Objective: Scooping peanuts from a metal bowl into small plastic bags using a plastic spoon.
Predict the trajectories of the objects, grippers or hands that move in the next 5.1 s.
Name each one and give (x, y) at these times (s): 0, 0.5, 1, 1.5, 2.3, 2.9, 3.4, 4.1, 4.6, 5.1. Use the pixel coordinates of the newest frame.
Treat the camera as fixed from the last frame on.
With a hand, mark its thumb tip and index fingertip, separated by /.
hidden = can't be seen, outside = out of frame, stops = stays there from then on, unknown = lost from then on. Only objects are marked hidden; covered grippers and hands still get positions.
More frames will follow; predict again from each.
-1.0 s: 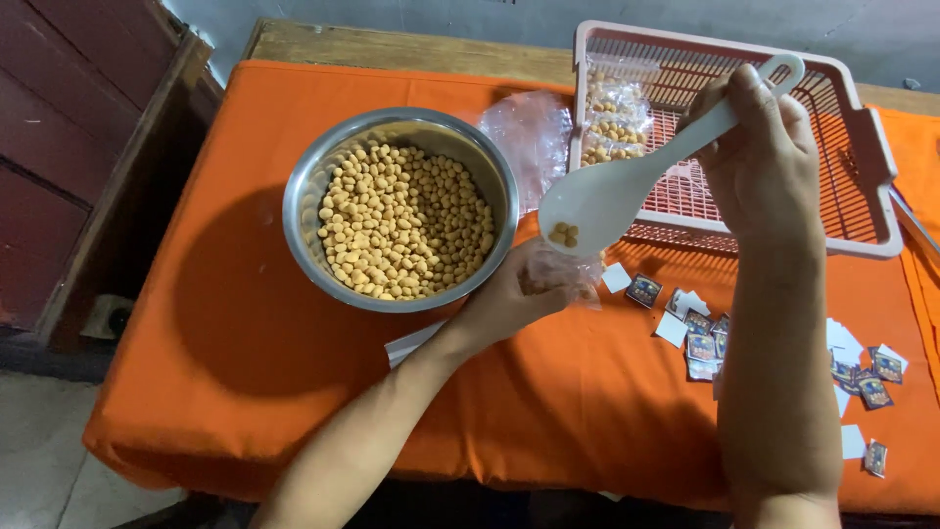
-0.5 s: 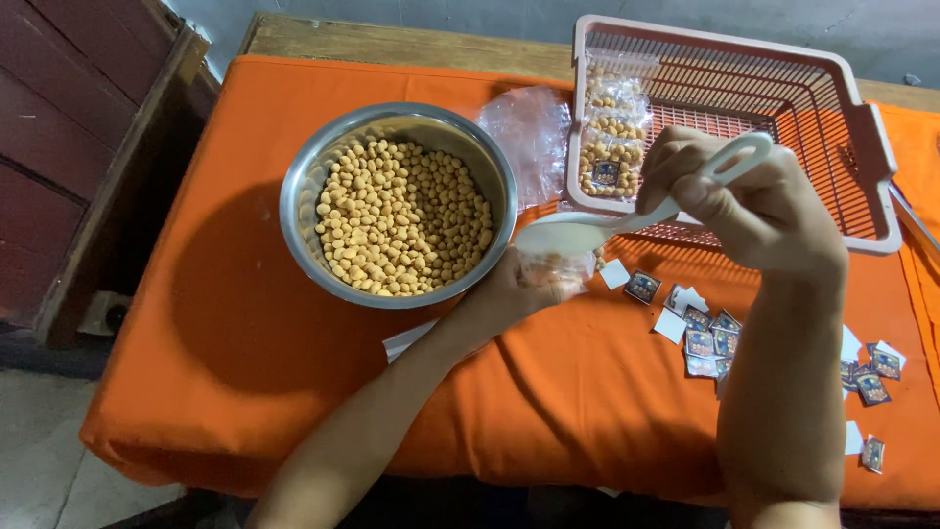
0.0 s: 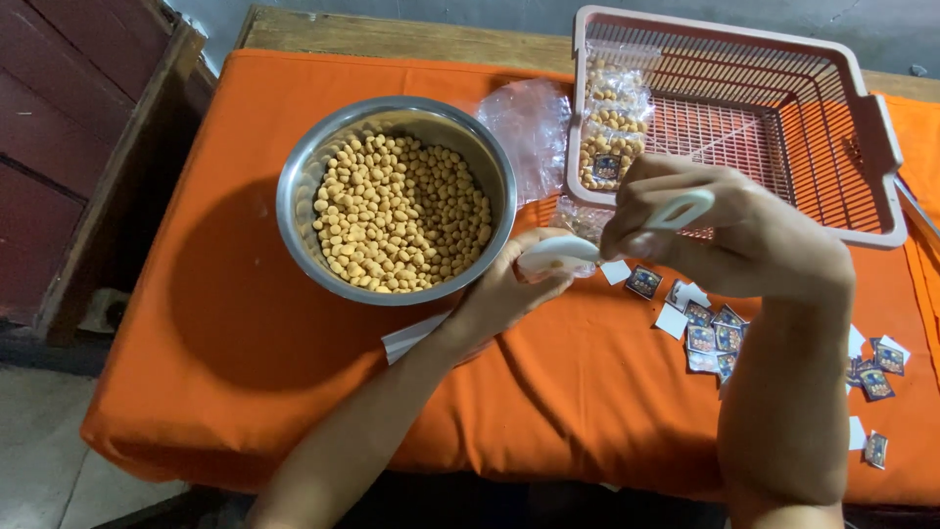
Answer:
white plastic spoon: (590, 247) (607, 234) (473, 200) (478, 190) (633, 171) (633, 172) (481, 194) (586, 153) (618, 205) (499, 191)
left hand: (573, 273)/(576, 241) (564, 284)/(551, 213) (563, 292)/(546, 233) (564, 292)/(564, 252) (573, 275)/(565, 240) (570, 282)/(544, 242) (574, 296)/(566, 238) (551, 223)/(529, 250) (578, 279)/(558, 248) (580, 297)/(575, 237)
right hand: (632, 246)/(604, 253) (633, 207)/(604, 215) (497, 190)/(488, 179) (521, 161)/(508, 164) (709, 88)/(667, 123) (697, 131)/(660, 150) (502, 182)/(493, 178) (669, 88)/(655, 107) (683, 147)/(646, 167) (542, 170)/(534, 176)

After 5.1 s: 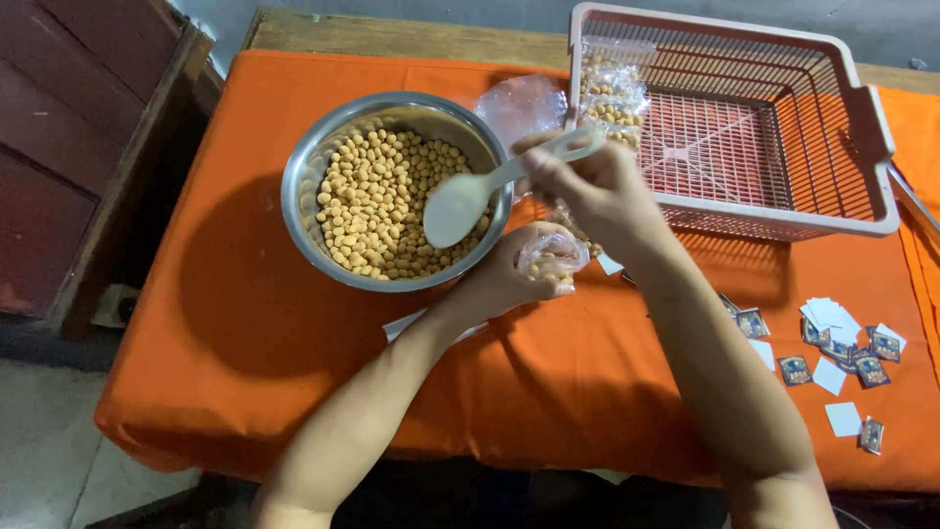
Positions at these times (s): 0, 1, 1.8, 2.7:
white plastic spoon: (495, 181) (478, 202) stops
left hand: (575, 284)/(571, 227) (581, 302)/(573, 248) (577, 296)/(565, 246) (650, 388)/(661, 350)
right hand: (534, 156)/(527, 163) (577, 241)/(578, 221) (570, 248)/(574, 229) (571, 251)/(567, 235)

